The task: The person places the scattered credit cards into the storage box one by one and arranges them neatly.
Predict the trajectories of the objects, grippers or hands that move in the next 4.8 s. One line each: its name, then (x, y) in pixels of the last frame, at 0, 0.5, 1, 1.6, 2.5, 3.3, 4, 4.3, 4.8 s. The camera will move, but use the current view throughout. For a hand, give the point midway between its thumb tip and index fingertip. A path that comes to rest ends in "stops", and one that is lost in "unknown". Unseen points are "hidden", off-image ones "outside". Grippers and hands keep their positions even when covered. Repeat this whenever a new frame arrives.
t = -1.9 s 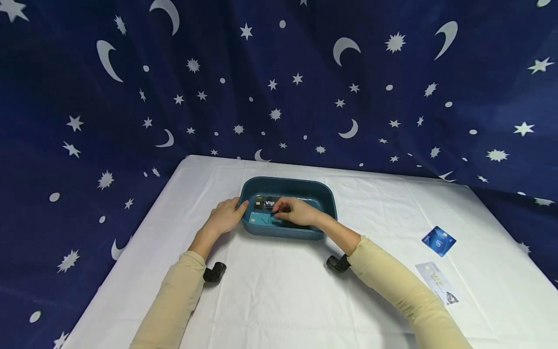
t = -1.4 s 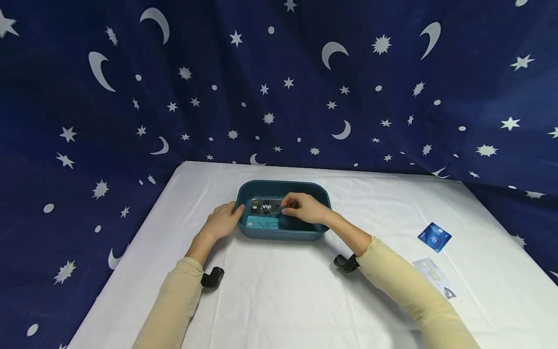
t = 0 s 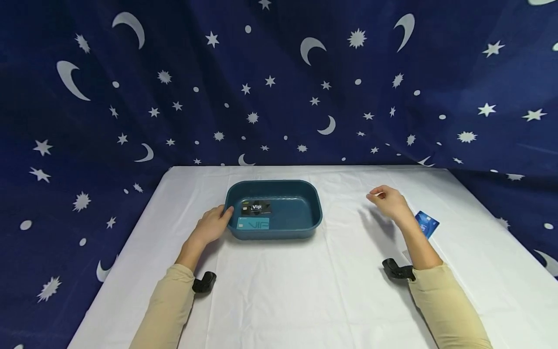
blue VIP card: (425, 225) (425, 225) (424, 224) (423, 222) (422, 216) (417, 197) (408, 192) (402, 187) (394, 185)
right hand: (378, 195) (410, 208) unknown

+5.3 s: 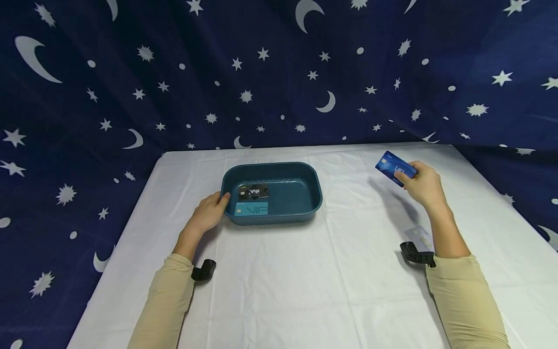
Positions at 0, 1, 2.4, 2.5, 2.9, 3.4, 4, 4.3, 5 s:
blue VIP card: (396, 169) (392, 165) (381, 164) (380, 164) (375, 166) (369, 168) (364, 168) (361, 168) (355, 168)
right hand: (411, 170) (406, 166) (393, 165) (392, 165) (388, 166) (380, 168) (376, 169) (373, 169) (366, 169)

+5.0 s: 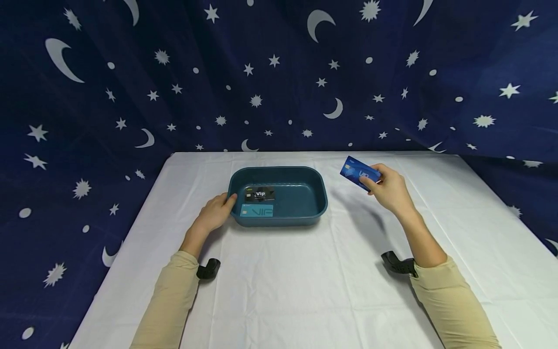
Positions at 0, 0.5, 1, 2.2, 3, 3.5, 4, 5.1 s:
blue VIP card: (361, 174) (357, 173) (351, 172) (341, 172) (335, 173) (331, 173) (327, 174) (319, 176)
right hand: (372, 174) (369, 174) (362, 173) (352, 174) (344, 175) (340, 175) (337, 176) (328, 177)

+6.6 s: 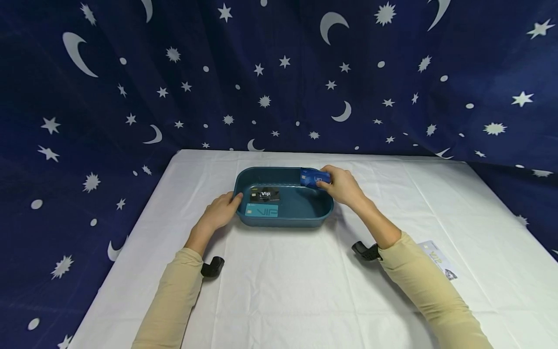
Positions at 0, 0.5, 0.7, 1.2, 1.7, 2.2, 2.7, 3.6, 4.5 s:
blue VIP card: (316, 179) (309, 183) (308, 185) (307, 193) (305, 197) (304, 196) (302, 196) (299, 193) (296, 195)
right hand: (325, 179) (319, 181) (316, 183) (315, 182) (315, 188) (313, 194) stops

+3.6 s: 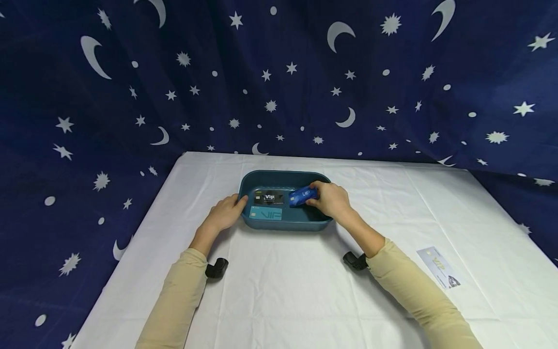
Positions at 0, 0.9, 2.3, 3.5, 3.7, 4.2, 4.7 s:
right hand: (315, 195) (316, 196) (319, 193) (375, 200) (383, 207) (401, 219) (420, 236)

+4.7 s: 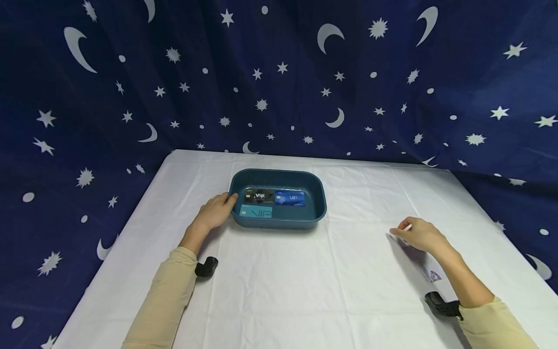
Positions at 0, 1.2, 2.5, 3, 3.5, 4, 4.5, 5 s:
white VIP card: (428, 268) (428, 268) (425, 268) (424, 267) (422, 266) (424, 265) (424, 257) (424, 236)
right hand: (405, 233) (428, 246) (428, 254) unknown

